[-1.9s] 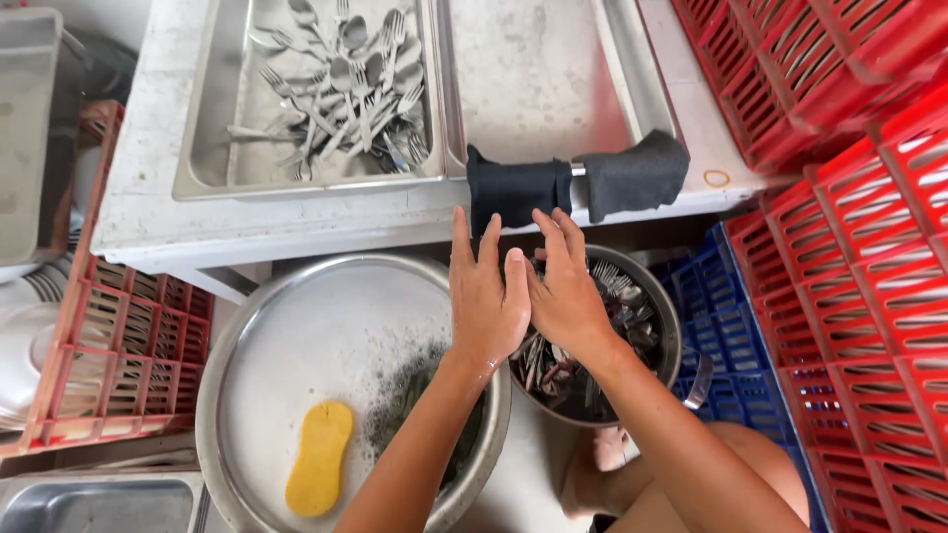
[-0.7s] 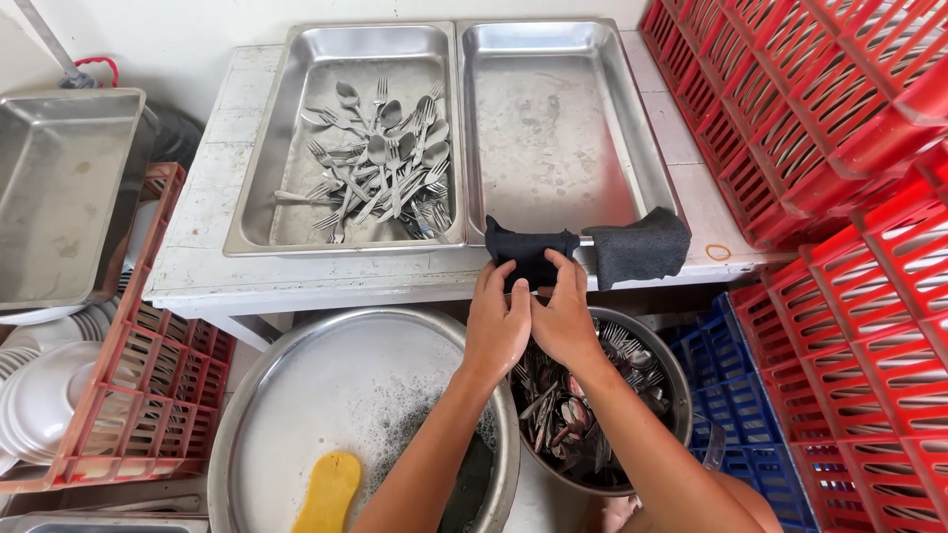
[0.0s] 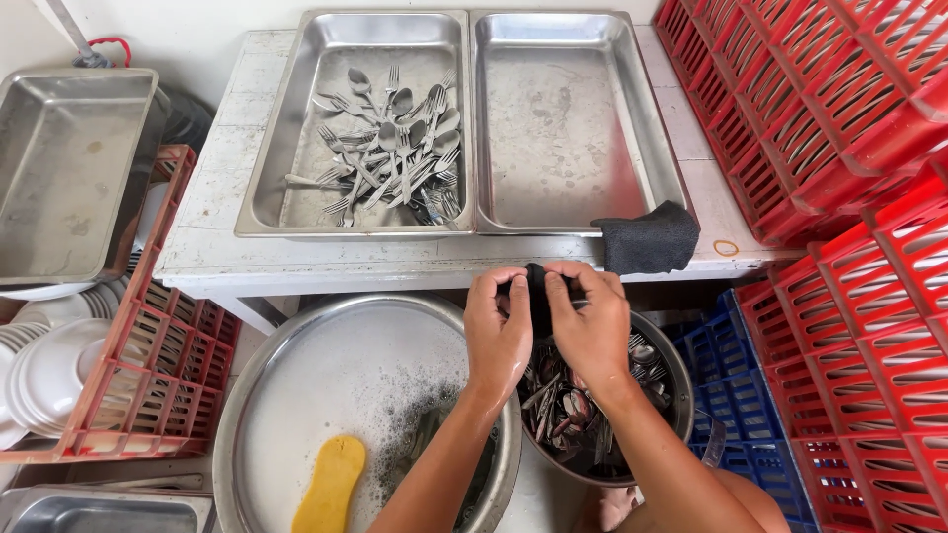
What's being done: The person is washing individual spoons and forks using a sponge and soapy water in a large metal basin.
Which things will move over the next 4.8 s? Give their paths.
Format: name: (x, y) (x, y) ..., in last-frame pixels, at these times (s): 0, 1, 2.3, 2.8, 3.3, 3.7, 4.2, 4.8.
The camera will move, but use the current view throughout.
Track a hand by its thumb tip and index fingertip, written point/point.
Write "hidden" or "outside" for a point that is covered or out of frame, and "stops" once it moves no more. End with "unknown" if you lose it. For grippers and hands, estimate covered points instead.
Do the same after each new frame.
black cloth: (538, 293) (548, 421) (611, 452) (638, 444) (627, 433) (604, 417) (549, 399) (424, 404)
metal spoon: hidden hidden hidden hidden (564, 401) (564, 382) (510, 388) (415, 398)
left hand: (519, 277)/(524, 274) (539, 394)/(543, 393) (577, 425)/(577, 424) (576, 416)/(568, 422) (573, 401)/(571, 406) (555, 367)/(559, 374) (520, 398)/(536, 381) (419, 406)/(415, 398)
right hand: (551, 277)/(547, 269) (579, 433)/(576, 414) (625, 436)/(635, 437) (668, 425)/(658, 431) (644, 419)/(644, 419) (617, 411)/(613, 392) (565, 424)/(559, 377) (426, 412)/(425, 358)

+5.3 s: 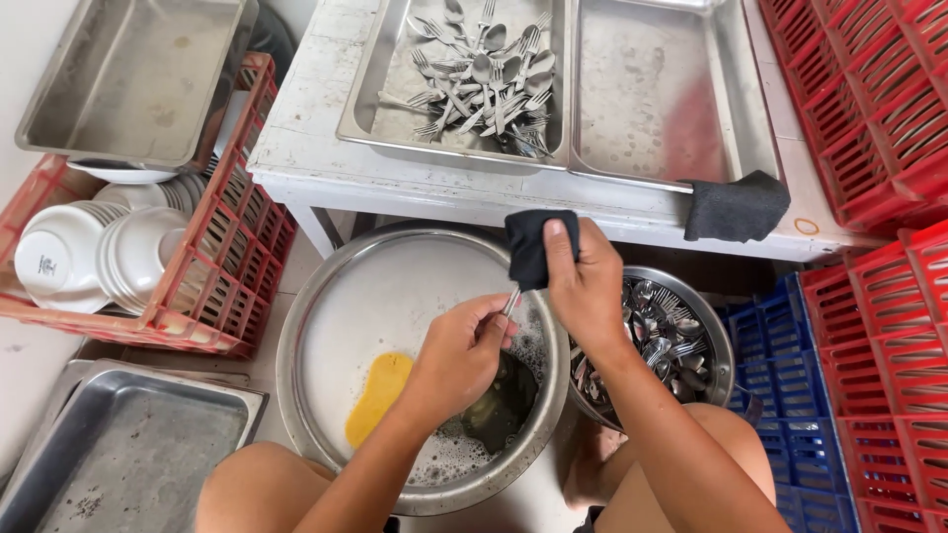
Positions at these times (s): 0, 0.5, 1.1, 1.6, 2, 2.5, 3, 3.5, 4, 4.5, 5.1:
black cloth: (535, 246) (509, 274) (496, 270) (477, 324) (493, 324) (492, 342) (483, 323) (490, 311) (481, 287) (502, 255) (498, 204)
metal spoon: (514, 298) (516, 244) (514, 211) (449, 263) (449, 277) (492, 283) (524, 282) (475, 268) (490, 251) (507, 199) hidden
left hand: (500, 319)/(517, 308) (491, 309)/(506, 320) (491, 310)/(491, 313) (459, 272)/(487, 281) (447, 271)/(465, 288) (489, 298)/(498, 323) (452, 266)/(471, 301) (478, 276)/(488, 294) (489, 267)/(501, 272) (494, 220)/(512, 229) (487, 196)/(502, 177)
right hand: (556, 217)/(541, 248) (511, 254)/(514, 230) (506, 252)/(497, 249) (466, 301)/(461, 296) (492, 321)/(503, 310) (513, 287)/(495, 291) (577, 262)/(577, 259) (517, 308)/(520, 313) (515, 311)/(513, 338) (534, 250)/(518, 273) (531, 183)/(521, 157)

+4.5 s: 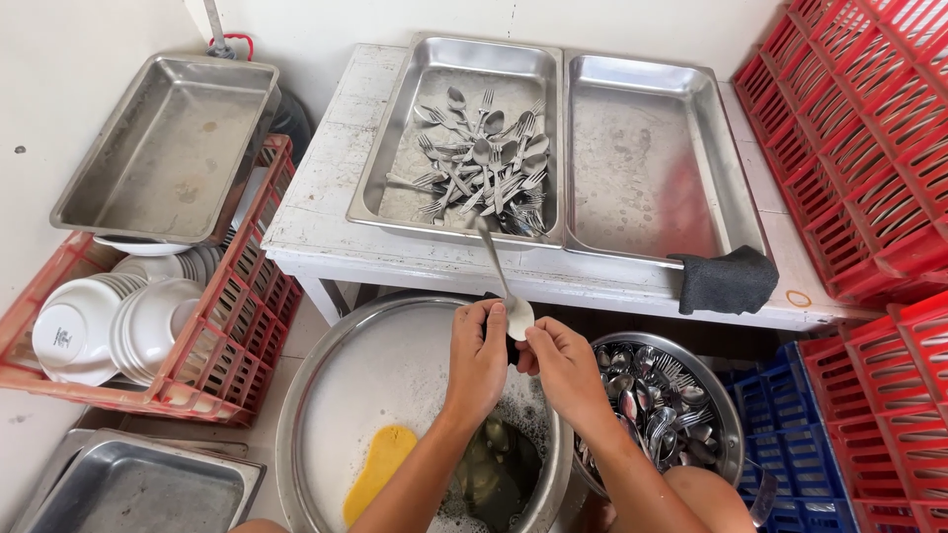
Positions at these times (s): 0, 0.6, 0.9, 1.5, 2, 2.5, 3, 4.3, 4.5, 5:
black cloth: (501, 338) (497, 288) (514, 296) (618, 372) (666, 433) (701, 447) (702, 442) (682, 427) (685, 425) (735, 413)
left hand: (493, 305)/(511, 311) (486, 281)/(501, 263) (505, 289)/(484, 252) (602, 357)/(597, 346) (684, 423)/(674, 420) (676, 436)/(689, 440) (635, 426)/(631, 426) (662, 423)/(671, 435) (671, 436)/(677, 448) (680, 449)/(695, 459)
right hand: (532, 331)/(517, 353) (527, 271)/(518, 244) (530, 301)/(544, 262) (628, 371)/(622, 357) (683, 434)/(668, 422) (728, 444)/(706, 443) (727, 438)/(707, 434) (687, 424)/(688, 403) (686, 420)/(685, 411) (768, 409)/(725, 393)

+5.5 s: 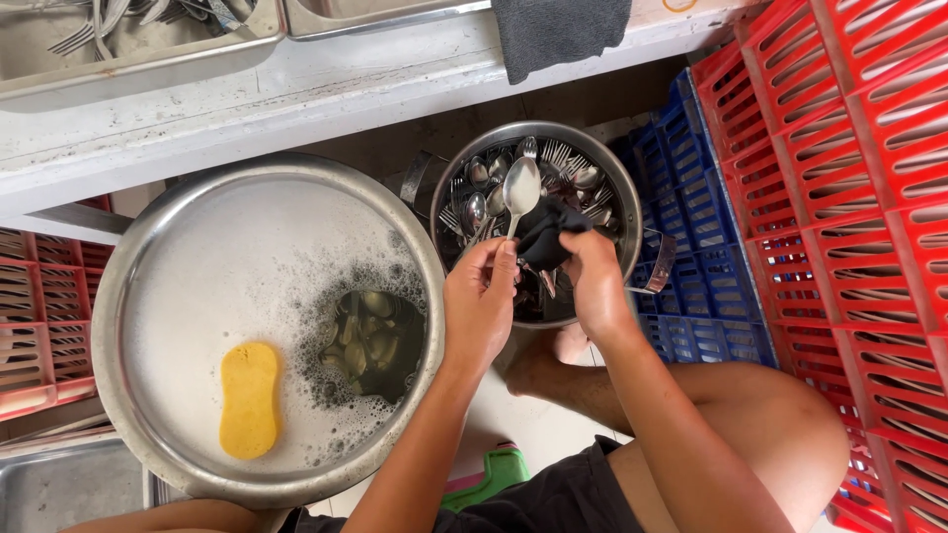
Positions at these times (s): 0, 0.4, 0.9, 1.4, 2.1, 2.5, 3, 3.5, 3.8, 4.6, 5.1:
black cloth: (547, 232) (551, 235) (532, 236) (545, 234) (543, 245) (524, 273) (515, 289) (520, 284) (471, 283) (252, 283) (125, 255)
metal spoon: (514, 219) (529, 223) (530, 214) (553, 219) (551, 203) (509, 242) (483, 233) (496, 257) (443, 242) (245, 216) (149, 158)
left hand: (505, 246)/(517, 246) (514, 253)/(524, 254) (515, 251)/(525, 253) (535, 263)/(545, 268) (509, 262)/(500, 254) (514, 242)/(523, 242) (486, 224)/(496, 226) (501, 251)/(512, 253) (441, 240)/(453, 234) (214, 250)/(259, 240) (91, 226)/(109, 200)
right hand: (568, 238)/(547, 220) (562, 225)/(551, 205) (549, 231)/(537, 216) (543, 230)/(540, 229) (536, 225)/(533, 238) (499, 276)/(500, 283) (500, 303)/(516, 270) (521, 283)/(505, 232) (477, 305)/(480, 284) (303, 279)/(311, 285) (217, 250)/(219, 240)

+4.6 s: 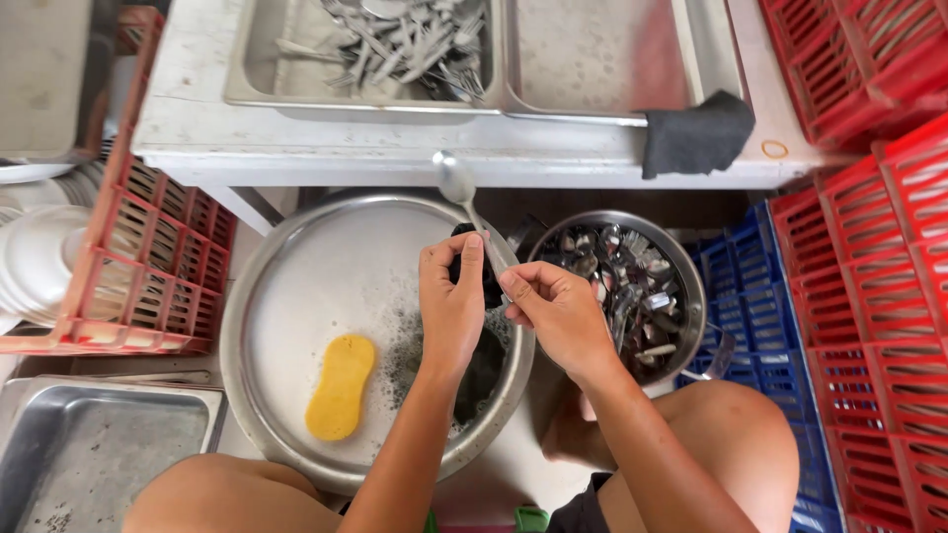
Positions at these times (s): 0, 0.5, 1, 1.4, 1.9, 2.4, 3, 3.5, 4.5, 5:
black cloth: (477, 266) (410, 225) (410, 203) (431, 225) (439, 283) (465, 271) (434, 288) (437, 283) (408, 288) (416, 279)
metal spoon: (474, 221) (430, 168) hidden hidden hidden hidden hidden hidden hidden hidden
left hand: (469, 236)/(486, 238) (406, 201)/(413, 188) (377, 191)/(396, 165) (416, 217)/(385, 169) (397, 276)/(391, 246) (418, 318)/(405, 252) (365, 265)/(383, 279) (424, 283)/(411, 272) (353, 261)/(348, 232) (342, 261)/(339, 236)
right hand: (502, 275)/(498, 282) (451, 239)/(446, 234) (432, 205)/(437, 153) (432, 221)/(457, 180) (475, 239)/(469, 225) (509, 233)/(483, 249) (470, 269)/(455, 243) (430, 276)/(429, 258) (464, 305)/(438, 236) (502, 236)/(491, 217)

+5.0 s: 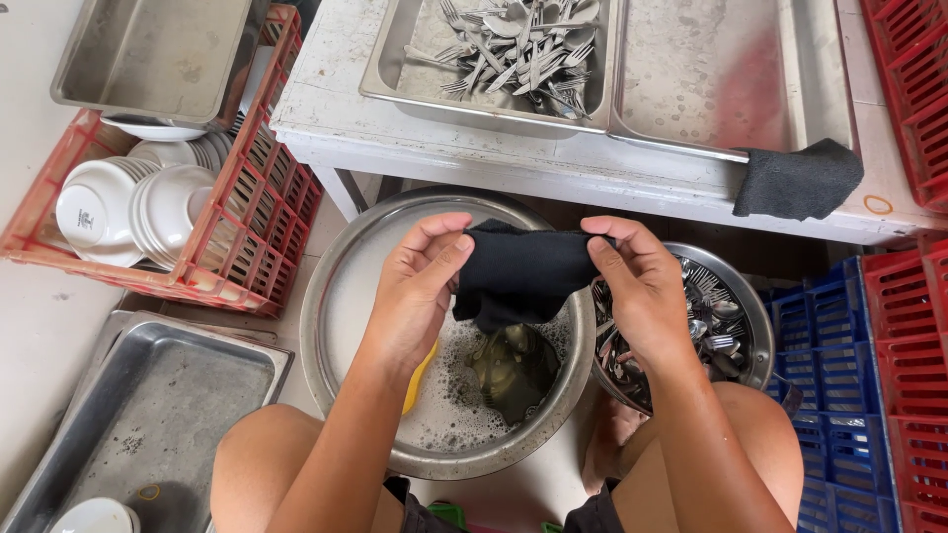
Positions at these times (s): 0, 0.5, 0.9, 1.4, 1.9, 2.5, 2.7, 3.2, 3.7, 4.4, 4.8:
black cloth: (521, 271) (526, 259) (514, 278) (513, 270) (554, 285) (526, 273) (522, 268) (522, 266) (533, 289) (496, 299) (551, 301)
left hand: (462, 243)/(460, 221) (467, 237)/(440, 196) (439, 229)/(421, 210) (431, 230)/(429, 218) (488, 256)/(471, 236) (472, 242)/(450, 211) (461, 238)/(446, 212) (452, 238)/(460, 242) (452, 257)/(460, 261) (434, 222)/(448, 228) (462, 246)/(476, 258)
right hand: (608, 244)/(599, 224) (601, 238)/(618, 205) (589, 241)/(599, 228) (582, 244)/(600, 238) (602, 233)/(621, 227) (603, 227)/(618, 205) (591, 231)/(602, 218) (593, 236)/(598, 234) (617, 249)/(614, 254) (557, 272)/(533, 273) (595, 255)/(564, 265)

